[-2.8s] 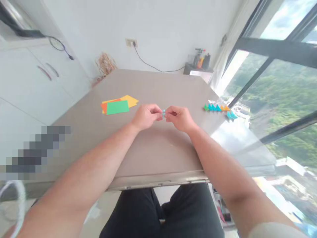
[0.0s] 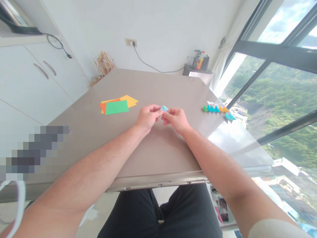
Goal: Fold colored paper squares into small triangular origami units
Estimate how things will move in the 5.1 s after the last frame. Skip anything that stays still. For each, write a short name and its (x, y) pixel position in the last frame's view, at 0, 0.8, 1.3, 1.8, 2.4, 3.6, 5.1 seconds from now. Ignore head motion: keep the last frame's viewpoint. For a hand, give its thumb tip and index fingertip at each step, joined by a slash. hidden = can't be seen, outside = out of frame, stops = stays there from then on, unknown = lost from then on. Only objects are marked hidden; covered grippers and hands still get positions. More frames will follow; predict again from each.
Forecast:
light blue origami boat: (164, 109) (163, 113) (163, 112) (163, 111) (161, 110) (162, 115) (163, 117)
left hand: (164, 111)/(163, 111) (164, 116)/(163, 115) (163, 113)/(162, 115) (162, 111)/(161, 112) (162, 113)/(161, 116) stops

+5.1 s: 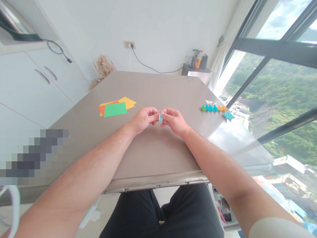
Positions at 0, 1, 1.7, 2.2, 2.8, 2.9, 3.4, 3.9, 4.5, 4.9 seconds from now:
light blue origami boat: (160, 118) (160, 118) (160, 116) (160, 118) (159, 113) (159, 111) (159, 111) (162, 110) stops
left hand: (163, 115)/(158, 119) (162, 113)/(157, 117) (161, 111)/(157, 113) (161, 116)/(160, 118) (156, 111)/(156, 111) (155, 109)/(154, 109) (156, 106)/(154, 109) (159, 109)/(157, 109) (157, 108)/(155, 108) (162, 110)/(160, 109)
right hand: (160, 115)/(162, 117) (160, 113)/(162, 116) (161, 113)/(164, 114) (160, 116)/(161, 118) (165, 112)/(165, 113) (165, 110)/(167, 111) (160, 114)/(162, 109) (157, 113)/(161, 111) (158, 111)/(163, 112) (159, 111)/(164, 113)

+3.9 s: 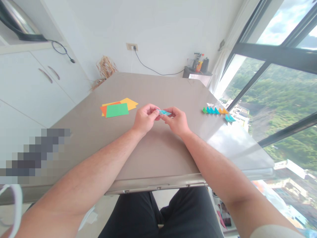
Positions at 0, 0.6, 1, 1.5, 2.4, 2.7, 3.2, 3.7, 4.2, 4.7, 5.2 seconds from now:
left hand: (161, 110)/(159, 111) (159, 110)/(157, 109) (164, 112)/(162, 111) (159, 111)/(159, 113) (159, 108)/(160, 108) (161, 111)/(163, 108) (160, 113)/(163, 110) (162, 114)/(164, 112) (163, 116)/(165, 113) stops
right hand: (159, 115)/(163, 113) (160, 112)/(164, 114) (161, 113)/(165, 115) (161, 113)/(161, 116) (163, 115)/(162, 112) (164, 116)/(162, 116) (164, 117)/(162, 119) (164, 117)/(163, 120) stops

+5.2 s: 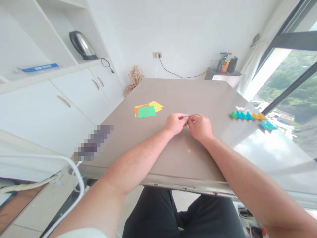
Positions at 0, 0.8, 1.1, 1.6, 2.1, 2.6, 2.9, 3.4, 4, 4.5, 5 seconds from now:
light blue origami boat: (188, 118) (186, 115) (197, 109) (266, 120) hidden hidden hidden (270, 125) (267, 123) stops
left hand: (187, 118)/(190, 117) (183, 112)/(183, 112) (187, 118)/(186, 114) (190, 123)/(189, 122) stops
right hand: (189, 120)/(187, 124) (190, 119)/(186, 122) (201, 113)/(197, 116) (271, 124)/(267, 122) (266, 127)/(260, 125) (265, 126)/(258, 125) (263, 126)/(258, 124) (274, 130)/(272, 126) (270, 128)/(265, 127) (269, 127)/(265, 125) (271, 125)/(265, 125)

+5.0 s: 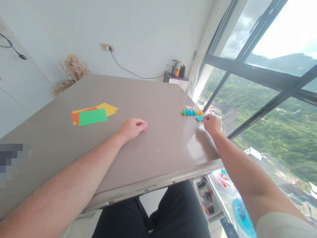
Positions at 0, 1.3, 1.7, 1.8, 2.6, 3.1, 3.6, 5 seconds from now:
green paper square: (93, 117) (94, 118) (95, 116) (96, 115) (126, 115) (145, 116) (144, 119) (147, 115)
left hand: (148, 126)/(149, 125) (97, 122)/(94, 119) (99, 122)/(95, 119) (99, 122)/(96, 119) (96, 122)/(92, 121) (140, 110)/(138, 114) (142, 118)/(140, 116) (141, 113)/(142, 116)
right hand: (207, 119)/(204, 119) (106, 120)/(108, 117) (104, 118)/(108, 116) (102, 117)/(107, 115) (137, 120)/(142, 117) (151, 121)/(160, 121) (151, 123)/(156, 125) (152, 119)/(152, 119)

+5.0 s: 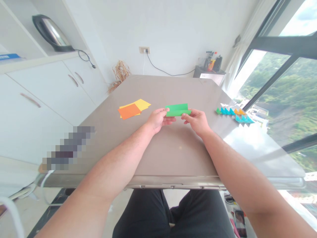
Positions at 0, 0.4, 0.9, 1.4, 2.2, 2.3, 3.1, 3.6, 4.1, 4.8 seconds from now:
left hand: (171, 108)/(172, 111) (175, 109)/(172, 108) (173, 109)/(171, 110) (173, 108)/(170, 111) (173, 108)/(170, 111) (173, 108)/(171, 111) (173, 108)/(171, 111) (173, 108)/(171, 111) (173, 108)/(171, 111) (168, 105)/(166, 108)

